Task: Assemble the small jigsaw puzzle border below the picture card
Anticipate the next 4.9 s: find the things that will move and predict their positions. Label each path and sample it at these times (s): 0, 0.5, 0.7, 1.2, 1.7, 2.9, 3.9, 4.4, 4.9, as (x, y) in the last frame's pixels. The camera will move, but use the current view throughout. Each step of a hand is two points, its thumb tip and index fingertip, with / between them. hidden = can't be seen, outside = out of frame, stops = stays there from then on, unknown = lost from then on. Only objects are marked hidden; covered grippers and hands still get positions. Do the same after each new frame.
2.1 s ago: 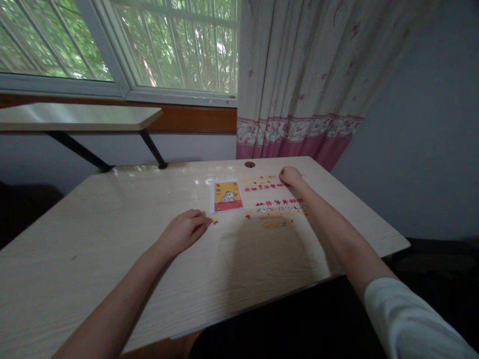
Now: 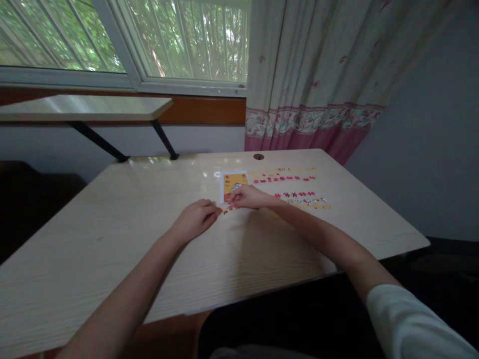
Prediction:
yellow puzzle piece: (228, 203) (227, 207) (226, 208) (226, 208) (263, 173) hidden hidden hidden hidden
yellow puzzle piece: hidden hidden hidden hidden hidden (258, 175) (257, 175) (253, 198) (244, 200)
left hand: (217, 214)/(221, 216) (217, 214)/(221, 216) (217, 214)/(220, 217) (218, 214)/(220, 217) (217, 214)/(221, 215) (217, 214)/(221, 214) (217, 214)/(221, 214) (239, 209)/(240, 209) (243, 204)/(237, 200)
right hand: (232, 208)/(229, 206) (230, 209)/(228, 209) (231, 209)/(228, 211) (230, 211)/(228, 211) (264, 168)/(260, 169) (260, 176)/(259, 175) (258, 178)/(259, 179) (254, 203)/(254, 198) (246, 202)/(247, 201)

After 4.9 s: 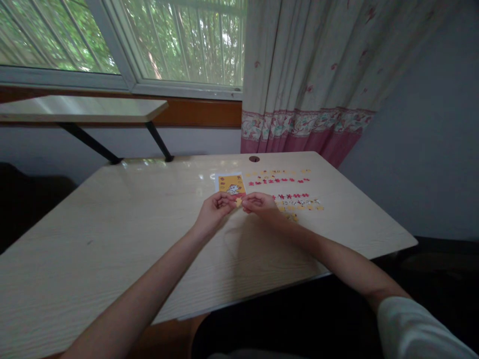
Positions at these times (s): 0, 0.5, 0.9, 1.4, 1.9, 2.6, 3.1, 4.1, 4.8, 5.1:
yellow puzzle piece: (239, 201) (243, 204) (230, 209) (225, 211) stops
left hand: (238, 205)/(233, 202) (224, 206)/(223, 206) (215, 210)/(218, 209) (215, 212)/(218, 213) (216, 212)/(217, 214) (215, 210)/(217, 213) (217, 216)/(221, 218) (215, 211)/(217, 211) (215, 210)/(214, 213) (214, 210)/(214, 214)
right hand: (241, 204)/(242, 202) (242, 207)/(246, 207) (232, 211)/(230, 211) (230, 210)/(227, 210) (228, 210)/(226, 212) (239, 203)/(240, 207) (269, 195)/(267, 197) (271, 194)/(269, 197) (262, 172)/(260, 173) (257, 175)/(253, 172)

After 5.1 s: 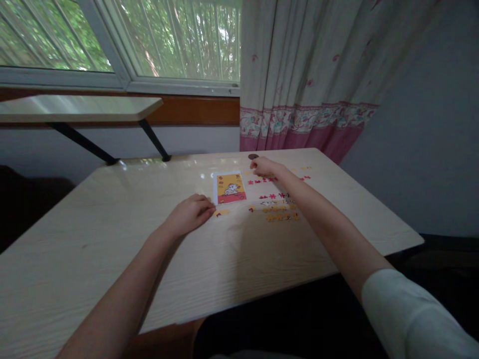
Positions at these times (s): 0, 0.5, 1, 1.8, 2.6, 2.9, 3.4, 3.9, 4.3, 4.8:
yellow puzzle piece: (253, 172) (254, 171) (253, 171) (246, 187) (229, 207) (233, 201) (235, 208) (230, 211) stops
left hand: (213, 210)/(213, 214) (213, 210)/(214, 213) (214, 209)/(214, 213) (217, 207)/(218, 208) (226, 208)/(225, 209) (223, 204)/(224, 206) (217, 211)/(219, 212) (220, 214)/(224, 215) stops
right hand: (257, 173)/(252, 170) (257, 174)/(254, 171) (258, 173)/(253, 172) (242, 189)/(244, 187) (232, 211)/(229, 206) (237, 203)/(234, 199) (236, 208)/(237, 203) (233, 213)/(235, 208) stops

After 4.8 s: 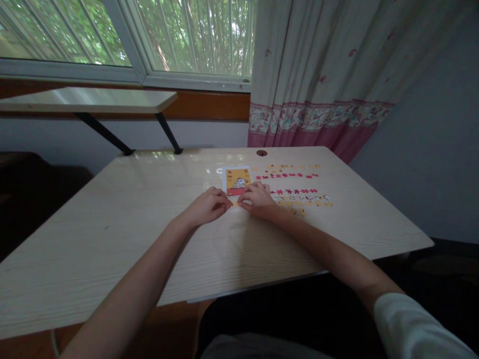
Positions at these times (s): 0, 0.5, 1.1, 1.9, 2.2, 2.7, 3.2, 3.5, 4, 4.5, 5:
yellow puzzle piece: hidden hidden hidden hidden (255, 168) (254, 168) (253, 167) (253, 169) (248, 208) (248, 203) (255, 197)
left hand: (229, 206)/(232, 208) (224, 205)/(226, 204) (225, 205)/(226, 206) (222, 203)/(223, 205) (222, 201)/(222, 204) (222, 201)/(222, 205) (222, 201)/(222, 204) (226, 201)/(227, 202) (246, 213)/(243, 214) (245, 208)/(241, 211) (243, 202)/(241, 203)
right hand: (239, 204)/(239, 203) (258, 198)/(259, 198) (254, 204)/(256, 202) (261, 182)/(259, 184) (258, 171)/(255, 169) (257, 171)/(254, 171) (257, 172)/(253, 169) (257, 171)/(253, 170) (248, 209)/(252, 209) (249, 211)/(249, 202) (255, 202)/(255, 196)

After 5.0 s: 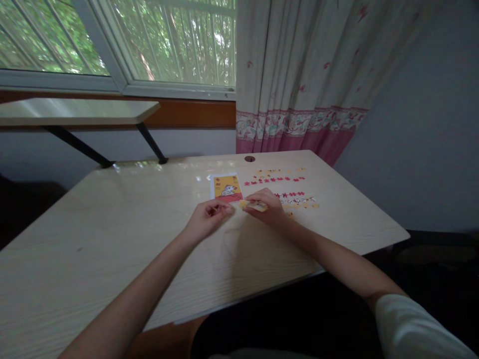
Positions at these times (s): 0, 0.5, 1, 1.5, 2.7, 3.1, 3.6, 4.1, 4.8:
yellow puzzle piece: (243, 204) (242, 206) (235, 212) (234, 212) (236, 211) (236, 211) (236, 212) (233, 213) (231, 212)
left hand: (231, 211)/(230, 211) (218, 205)/(220, 205) (213, 207)/(214, 208) (219, 211)/(222, 211) (229, 219)/(234, 216) (229, 219)/(233, 216) (227, 218)/(233, 215) (219, 217)/(227, 216) (218, 217)/(228, 216)
right hand: (244, 210)/(244, 203) (243, 210)/(243, 203) (238, 214)/(238, 208) (238, 215)/(239, 209) (243, 213)/(242, 210) (242, 213)/(243, 210) (247, 212)/(247, 208) (237, 215)/(236, 209) (248, 172)/(247, 173)

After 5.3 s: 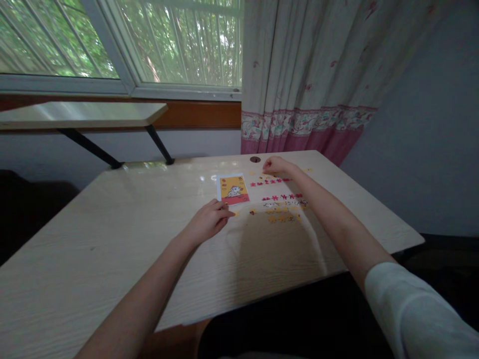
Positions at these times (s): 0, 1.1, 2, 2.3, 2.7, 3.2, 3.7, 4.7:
yellow puzzle piece: (263, 174) (257, 190) (244, 211) stops
left hand: (226, 218)/(235, 217) (221, 211)/(227, 210) (221, 213)/(219, 213) stops
right hand: (266, 172)/(266, 170) (257, 190)/(252, 187) (245, 211)/(244, 211) (247, 210)/(246, 212) (245, 211)/(245, 213) (254, 215)/(255, 209) (255, 216)/(252, 211) (250, 212)/(249, 209)

